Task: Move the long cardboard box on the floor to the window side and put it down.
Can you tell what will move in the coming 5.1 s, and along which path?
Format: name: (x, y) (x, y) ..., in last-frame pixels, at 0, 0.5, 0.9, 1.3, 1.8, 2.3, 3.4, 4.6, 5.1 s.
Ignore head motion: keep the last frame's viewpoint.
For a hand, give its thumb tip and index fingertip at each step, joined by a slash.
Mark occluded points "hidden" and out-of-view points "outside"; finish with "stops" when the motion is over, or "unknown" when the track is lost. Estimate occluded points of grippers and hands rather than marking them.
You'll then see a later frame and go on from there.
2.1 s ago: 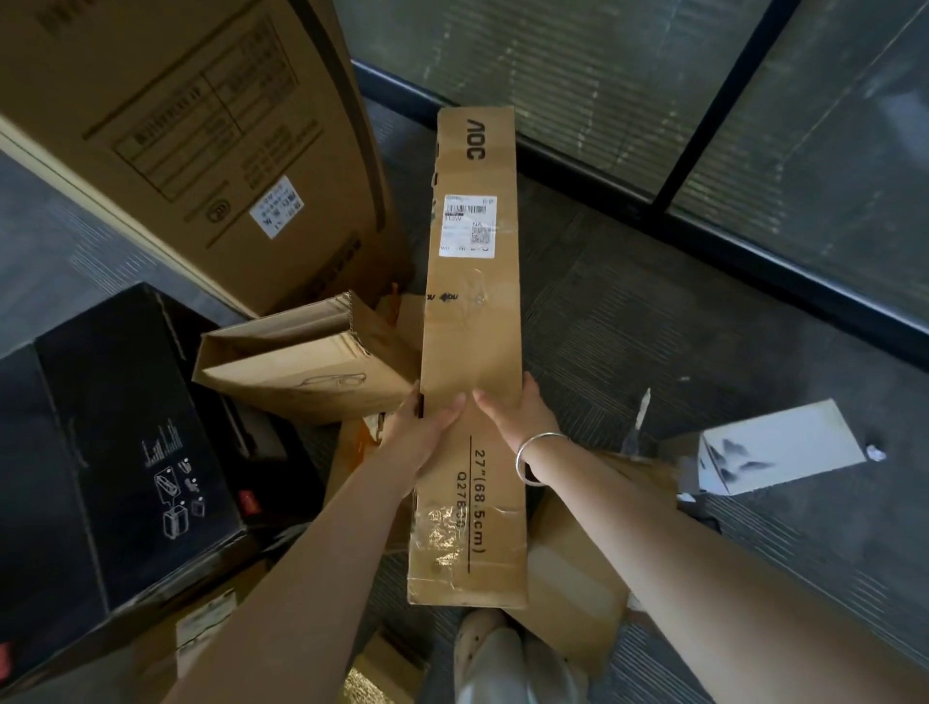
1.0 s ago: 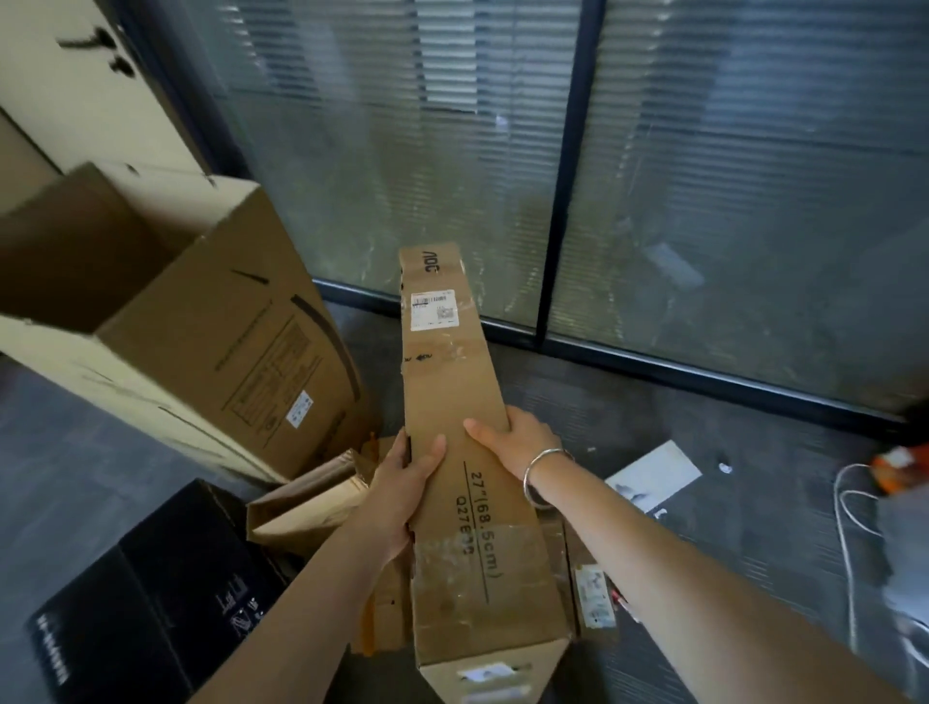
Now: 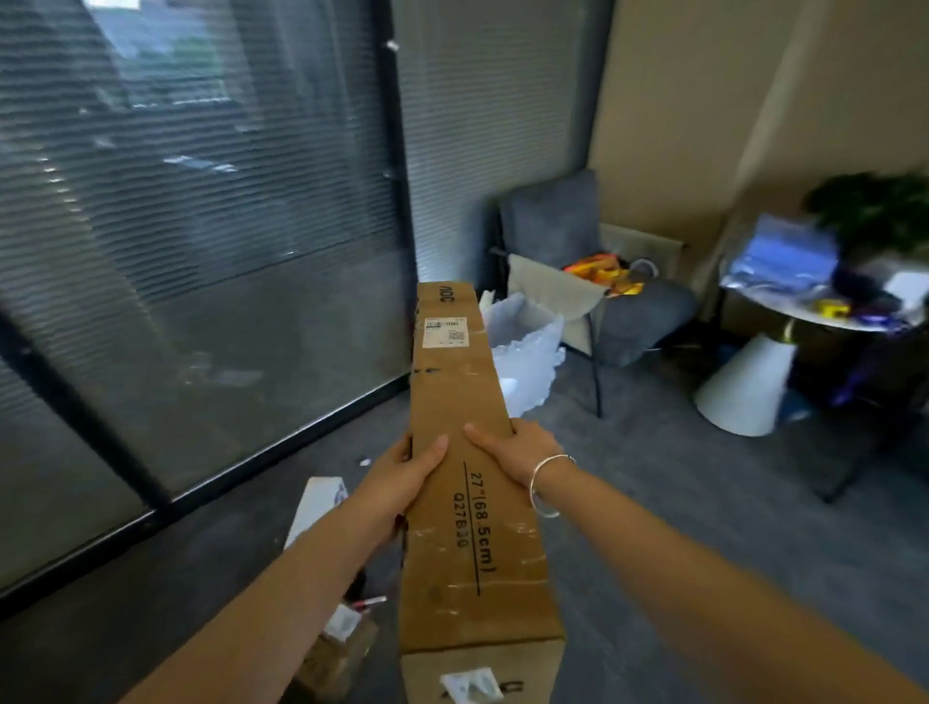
long brown AOC monitor box: (464, 464) (909, 537) outside outside hidden hidden hidden hidden hidden
left hand: (450, 434)/(438, 428) outside/(873, 494) outside outside unknown
right hand: (462, 419)/(481, 433) outside outside outside unknown

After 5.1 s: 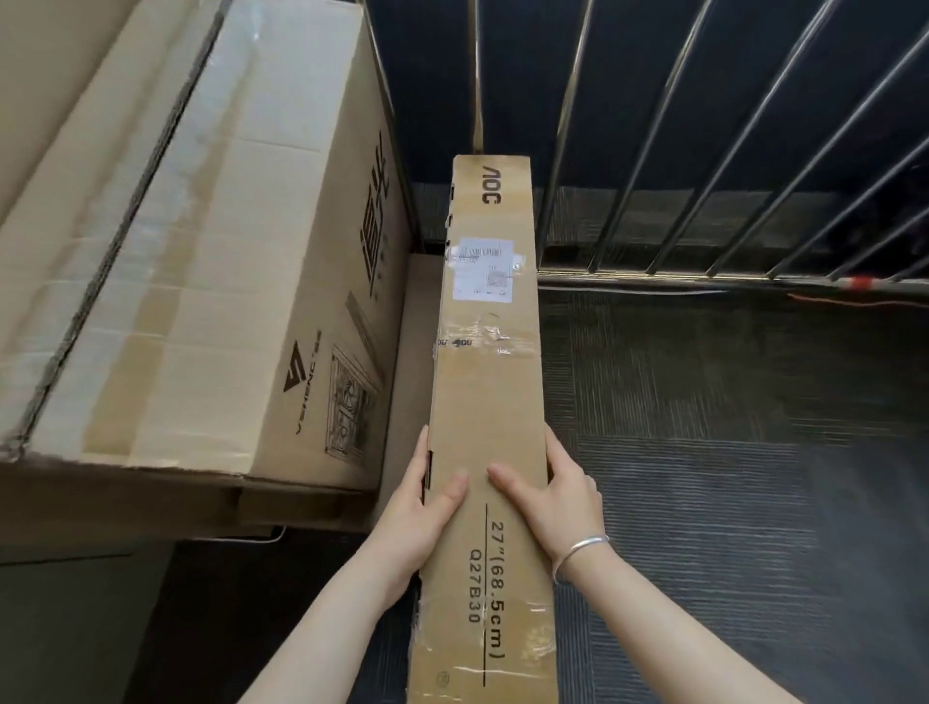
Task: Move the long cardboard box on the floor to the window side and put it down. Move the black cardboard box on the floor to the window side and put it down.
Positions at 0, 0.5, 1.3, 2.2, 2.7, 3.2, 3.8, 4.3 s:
long brown AOC monitor box: (488, 421) (487, 425) (766, 635) hidden hidden hidden hidden hidden
right hand: (489, 466)/(521, 422) (483, 475)/(531, 432) outside unknown

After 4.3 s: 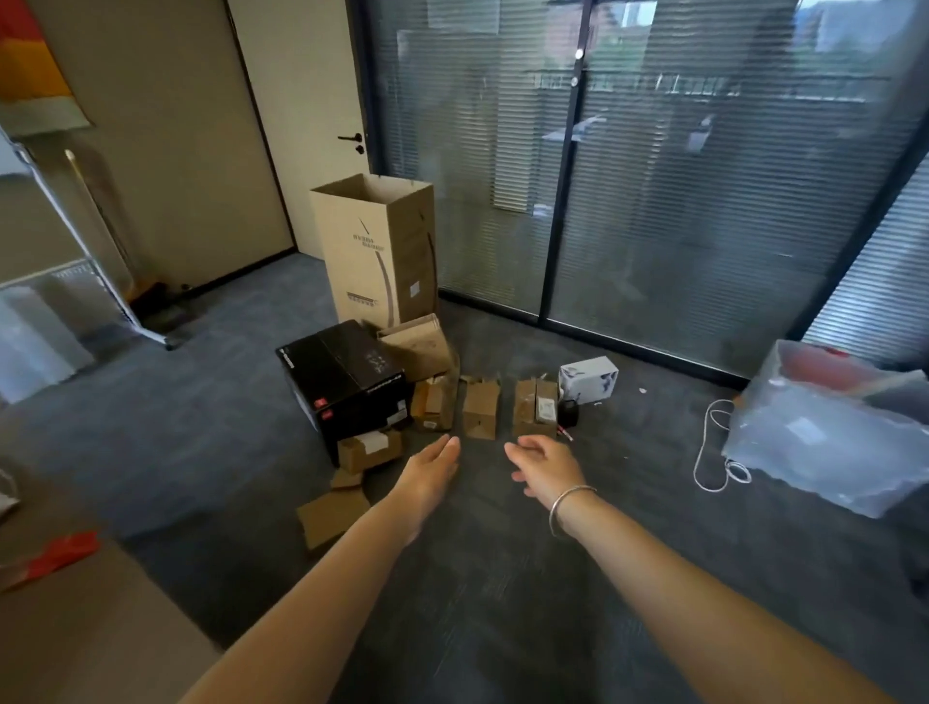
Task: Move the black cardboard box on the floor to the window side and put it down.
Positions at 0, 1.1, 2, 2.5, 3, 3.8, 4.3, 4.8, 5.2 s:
black Deli printer box: (344, 382) (344, 382) (344, 382) (344, 382) (343, 376) (310, 329) (283, 264) (320, 261) (352, 298)
left hand: (455, 439)/(447, 436) (345, 268)/(339, 279) (329, 308)/(322, 318) (318, 362)/(310, 367) (316, 379)/(303, 391) (279, 326)/(269, 344) (247, 254)/(233, 276) (296, 248)/(280, 277) (344, 288)/(338, 324)
right hand: (504, 446)/(511, 441) (367, 269)/(372, 271) (358, 307)/(365, 309) (361, 348)/(375, 343) (362, 356)/(381, 354) (331, 304)/(353, 302) (307, 236)/(332, 240) (340, 224)/(359, 230) (364, 253)/(373, 255)

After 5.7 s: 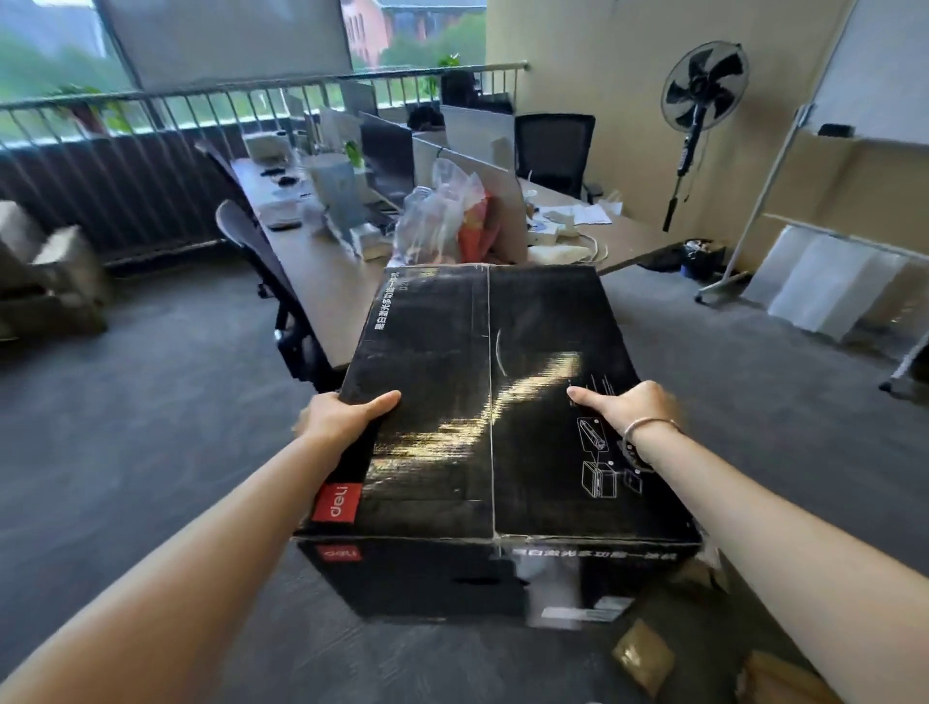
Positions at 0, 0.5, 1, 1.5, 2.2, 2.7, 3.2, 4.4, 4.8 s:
black Deli printer box: (493, 421) (108, 526) outside outside (21, 241) (37, 204) (38, 181) (74, 179) (91, 201)
left hand: (401, 386)/(367, 408) outside outside outside outside outside outside (46, 181)/(41, 189) (65, 201)/(61, 213)
right hand: (564, 383)/(620, 411) (201, 442)/(290, 447) (42, 378)/(128, 379) (18, 290)/(85, 300) (50, 214)/(95, 225) (58, 184)/(95, 194) (58, 166)/(91, 177) (92, 173)/(113, 179) (109, 197)/(128, 202)

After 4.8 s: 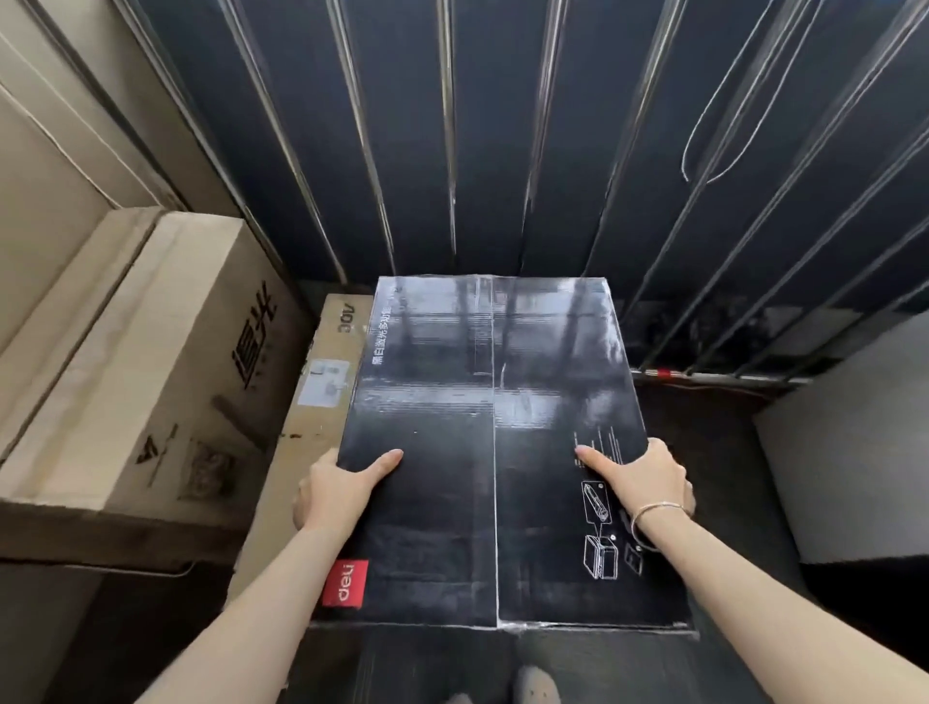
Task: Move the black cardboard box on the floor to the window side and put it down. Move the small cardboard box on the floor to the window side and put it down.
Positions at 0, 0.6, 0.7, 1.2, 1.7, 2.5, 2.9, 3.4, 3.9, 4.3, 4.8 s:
black Deli printer box: (495, 443) (479, 463) (475, 457) (461, 449) (459, 450) (474, 451) (474, 451) (474, 451) (474, 451) hidden hidden
left hand: (401, 440)/(366, 459) (402, 466)/(387, 485) (402, 462)/(386, 479) (407, 454)/(383, 461) (416, 483)/(390, 459) (487, 426)/(455, 400) (580, 437)/(545, 404) outside unknown
right hand: (576, 443)/(628, 455) (535, 469)/(568, 473) (529, 464)/(563, 468) (511, 459)/(546, 460) (508, 457)/(551, 458) (517, 421)/(544, 407) (648, 456)/(665, 442) outside unknown

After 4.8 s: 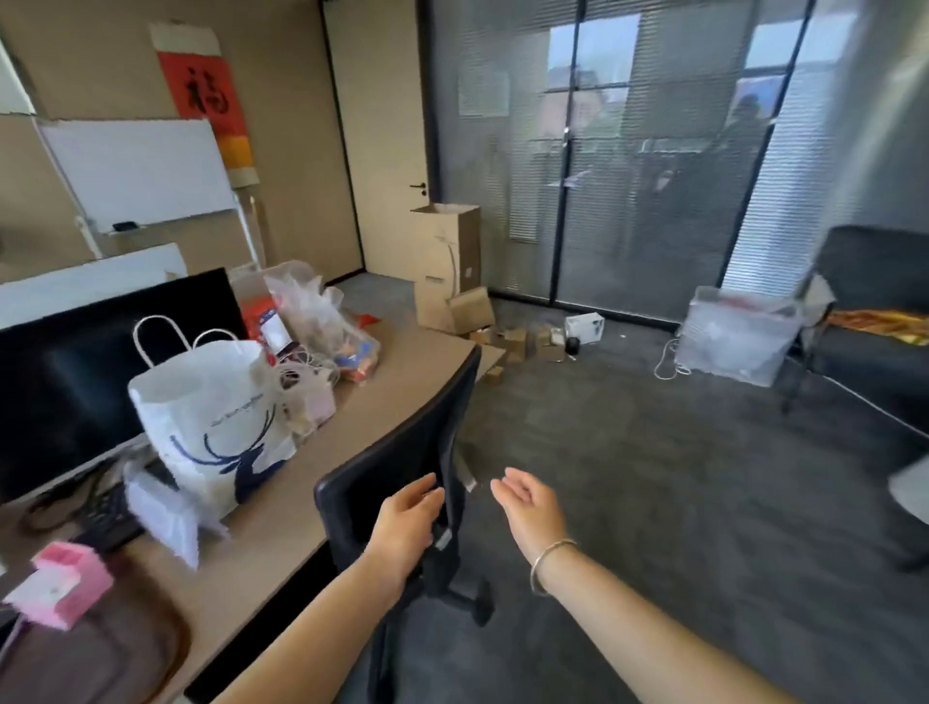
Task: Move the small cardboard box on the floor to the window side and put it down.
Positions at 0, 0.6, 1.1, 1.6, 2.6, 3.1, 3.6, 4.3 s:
left hand: (441, 491)/(439, 476) (544, 323)/(537, 324) (523, 265)/(520, 267) (511, 247)/(508, 250) (437, 263)/(431, 268) (433, 311)/(427, 317) (424, 349)/(417, 355) (422, 383)/(417, 392)
right hand: (490, 486)/(500, 472) (571, 333)/(575, 335) (542, 265)/(544, 267) (529, 239)/(530, 242) (449, 257)/(448, 260) (442, 309)/(442, 311) (437, 349)/(439, 349) (439, 381)/(448, 384)

